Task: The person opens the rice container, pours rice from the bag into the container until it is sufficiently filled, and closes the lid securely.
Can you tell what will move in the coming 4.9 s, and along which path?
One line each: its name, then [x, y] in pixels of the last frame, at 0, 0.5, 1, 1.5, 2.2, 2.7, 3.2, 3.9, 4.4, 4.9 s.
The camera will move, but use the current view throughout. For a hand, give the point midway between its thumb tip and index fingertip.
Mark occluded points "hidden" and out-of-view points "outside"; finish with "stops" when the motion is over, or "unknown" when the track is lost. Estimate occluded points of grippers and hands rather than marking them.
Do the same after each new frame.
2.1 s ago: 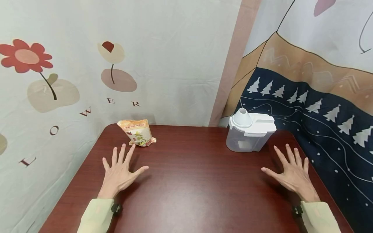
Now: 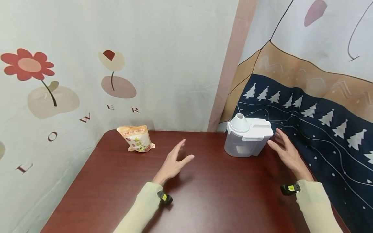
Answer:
translucent rice container with white lid: [247, 137] [247, 137] [247, 137] [247, 137] [248, 137] [248, 138] [246, 139] [242, 142] [238, 144] [233, 146]
left hand: [184, 147] [197, 144] [212, 141] [223, 137] [227, 135] [227, 135] [226, 137] [221, 139] [217, 142] [211, 144]
right hand: [269, 134] [270, 130] [269, 129] [267, 129] [266, 129] [266, 129] [265, 130] [261, 134] [257, 136] [251, 138]

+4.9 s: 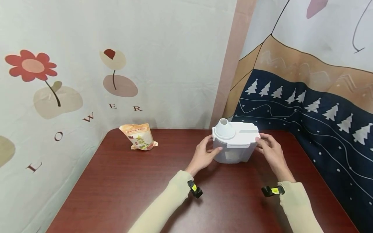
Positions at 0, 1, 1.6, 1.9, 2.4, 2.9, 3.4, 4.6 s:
translucent rice container with white lid: [235, 143] [222, 147] [217, 149] [213, 151] [207, 152] stops
left hand: [213, 141] [201, 147] [194, 149] [190, 150] [185, 153] [183, 153] [186, 152] [190, 151]
right hand: [254, 135] [240, 139] [234, 142] [230, 144] [224, 146] [224, 145] [218, 145] [203, 155]

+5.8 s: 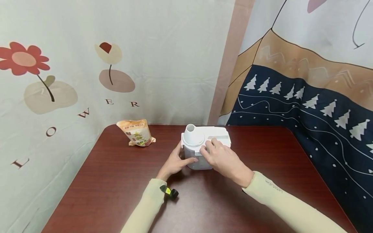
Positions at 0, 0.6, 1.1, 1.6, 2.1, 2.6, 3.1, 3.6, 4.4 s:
right hand: [202, 149] [202, 150] [202, 151] [202, 150] [203, 153] [203, 155] [205, 151] [214, 137] [216, 137]

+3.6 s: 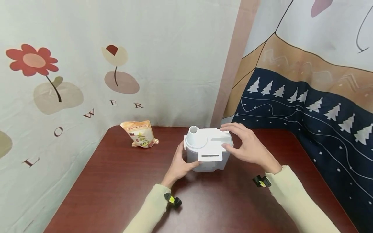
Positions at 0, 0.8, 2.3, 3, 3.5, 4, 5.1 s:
right hand: [217, 139] [219, 139] [218, 141] [218, 144] [216, 150] [215, 152] [213, 151]

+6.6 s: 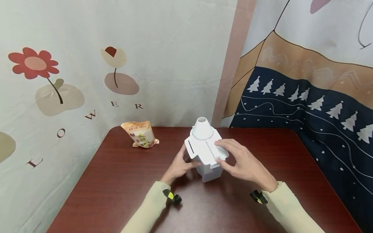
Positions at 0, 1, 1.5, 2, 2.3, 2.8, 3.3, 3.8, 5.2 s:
left hand: [192, 150] [191, 148] [191, 148] [191, 148] [192, 148] [191, 148] [191, 148] [190, 148] [193, 158]
right hand: [211, 154] [208, 154] [204, 157] [201, 161] [202, 160] [204, 158] [203, 162] [202, 163] [211, 146]

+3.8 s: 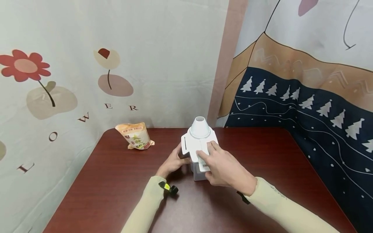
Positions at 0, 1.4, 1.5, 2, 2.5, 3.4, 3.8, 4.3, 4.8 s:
left hand: [186, 149] [189, 158] [189, 158] [187, 157] [186, 157] [185, 157] [183, 155] [183, 156] [184, 158]
right hand: [197, 163] [206, 146] [206, 147] [204, 150] [207, 148] [207, 133] [210, 136] [212, 135] [211, 127]

